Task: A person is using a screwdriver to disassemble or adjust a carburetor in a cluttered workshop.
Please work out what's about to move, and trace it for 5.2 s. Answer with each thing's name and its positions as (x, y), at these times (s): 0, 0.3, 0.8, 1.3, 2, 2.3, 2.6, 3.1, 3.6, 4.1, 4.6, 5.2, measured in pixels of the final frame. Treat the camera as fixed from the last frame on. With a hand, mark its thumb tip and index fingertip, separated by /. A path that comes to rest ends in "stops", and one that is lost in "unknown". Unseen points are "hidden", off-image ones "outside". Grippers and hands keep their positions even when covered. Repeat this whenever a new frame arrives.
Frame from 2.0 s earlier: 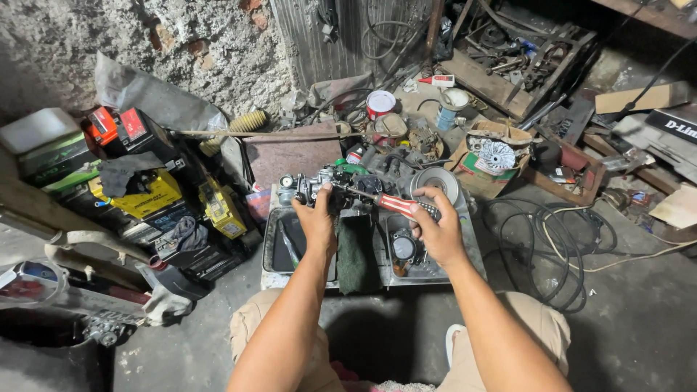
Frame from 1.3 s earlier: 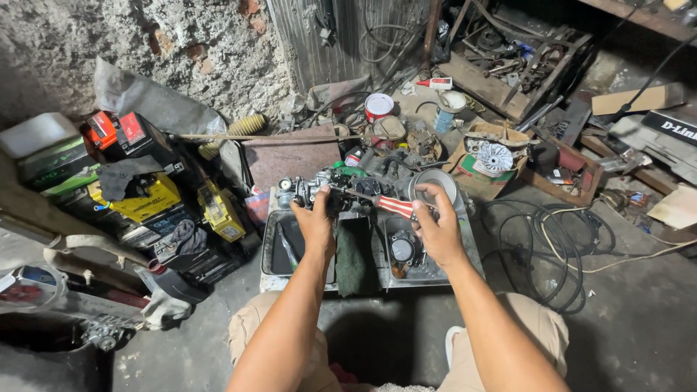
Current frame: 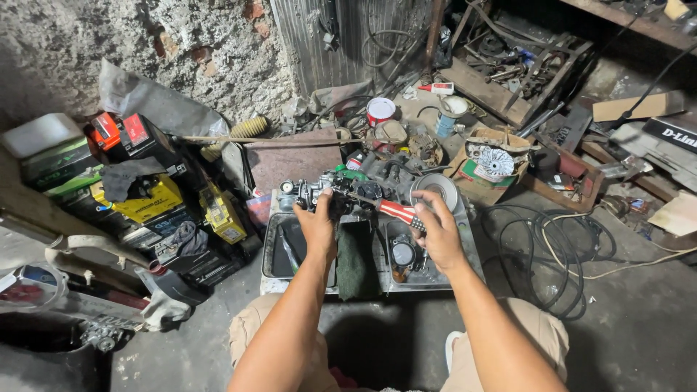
left hand: (326, 194)/(309, 202) (326, 194)/(310, 202) (325, 195)/(309, 203) (330, 198)/(306, 205) (334, 185)/(289, 187) (329, 193)/(300, 195) stops

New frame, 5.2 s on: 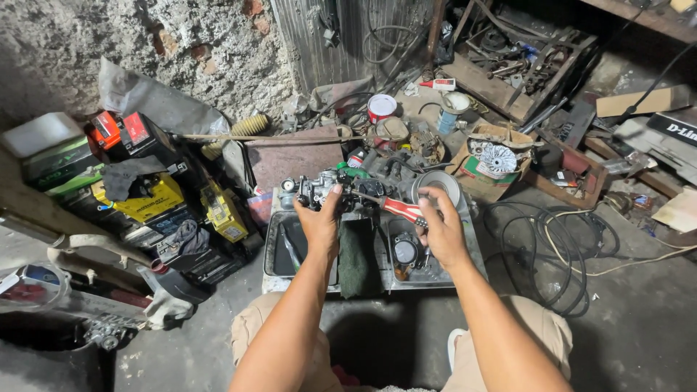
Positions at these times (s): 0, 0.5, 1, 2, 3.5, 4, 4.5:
right hand: (422, 200)/(418, 190) (412, 208)/(414, 194) (418, 206)/(430, 183) (422, 205)/(409, 203) (417, 199)/(419, 198) (426, 200)/(416, 203) (419, 202)/(414, 207)

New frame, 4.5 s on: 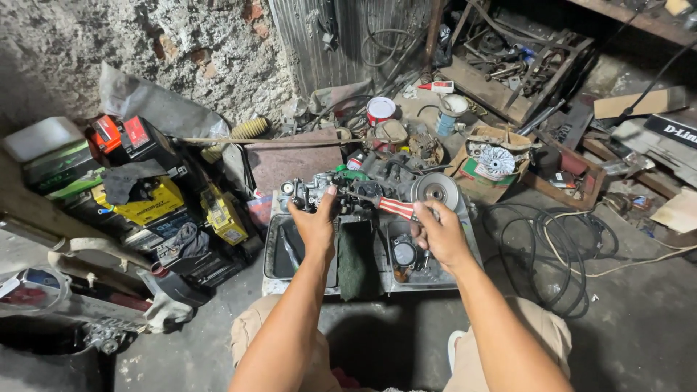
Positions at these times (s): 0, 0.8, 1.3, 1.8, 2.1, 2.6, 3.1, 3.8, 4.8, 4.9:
right hand: (417, 205)/(413, 210) (428, 198)/(412, 211) (418, 205)/(418, 192) (420, 204)/(417, 194) (432, 198)/(414, 201) (424, 203)/(414, 199) (408, 214)/(405, 202) (430, 197)/(413, 206) (413, 206)/(410, 202) (410, 207)/(408, 202)

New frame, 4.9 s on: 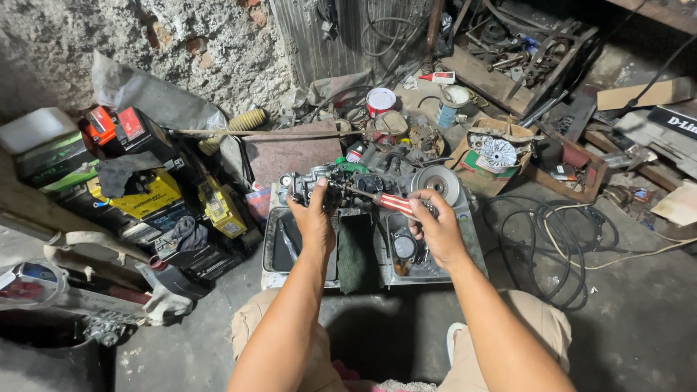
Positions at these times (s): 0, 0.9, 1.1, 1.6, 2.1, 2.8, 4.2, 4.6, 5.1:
left hand: (321, 187)/(295, 189) (329, 183)/(300, 183) (331, 185)/(298, 185) (330, 189)/(291, 188) stops
right hand: (410, 202)/(408, 196) (419, 198)/(410, 194) (419, 199)/(410, 196) (406, 210)/(407, 195) (411, 206)/(404, 194) (406, 213)/(411, 190) (420, 197)/(421, 184) (426, 197)/(411, 196) (417, 203)/(414, 190)

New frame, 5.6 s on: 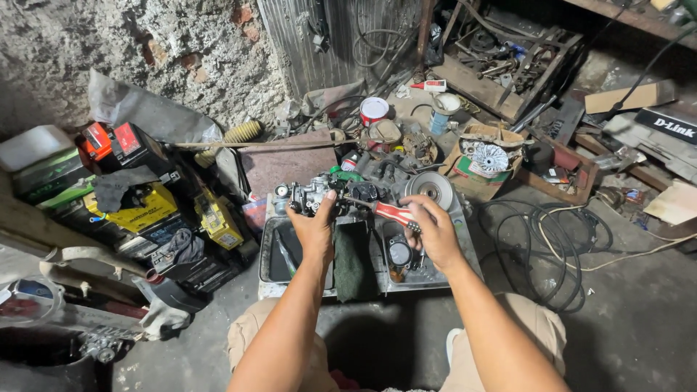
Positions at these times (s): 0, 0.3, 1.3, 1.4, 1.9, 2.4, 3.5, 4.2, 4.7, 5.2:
right hand: (412, 206)/(402, 202) (407, 209)/(409, 190) (410, 210)/(412, 192) (404, 212)/(407, 196) (405, 211)/(410, 191) (412, 204)/(413, 189) (408, 210)/(408, 193) (410, 210)/(412, 198) stops

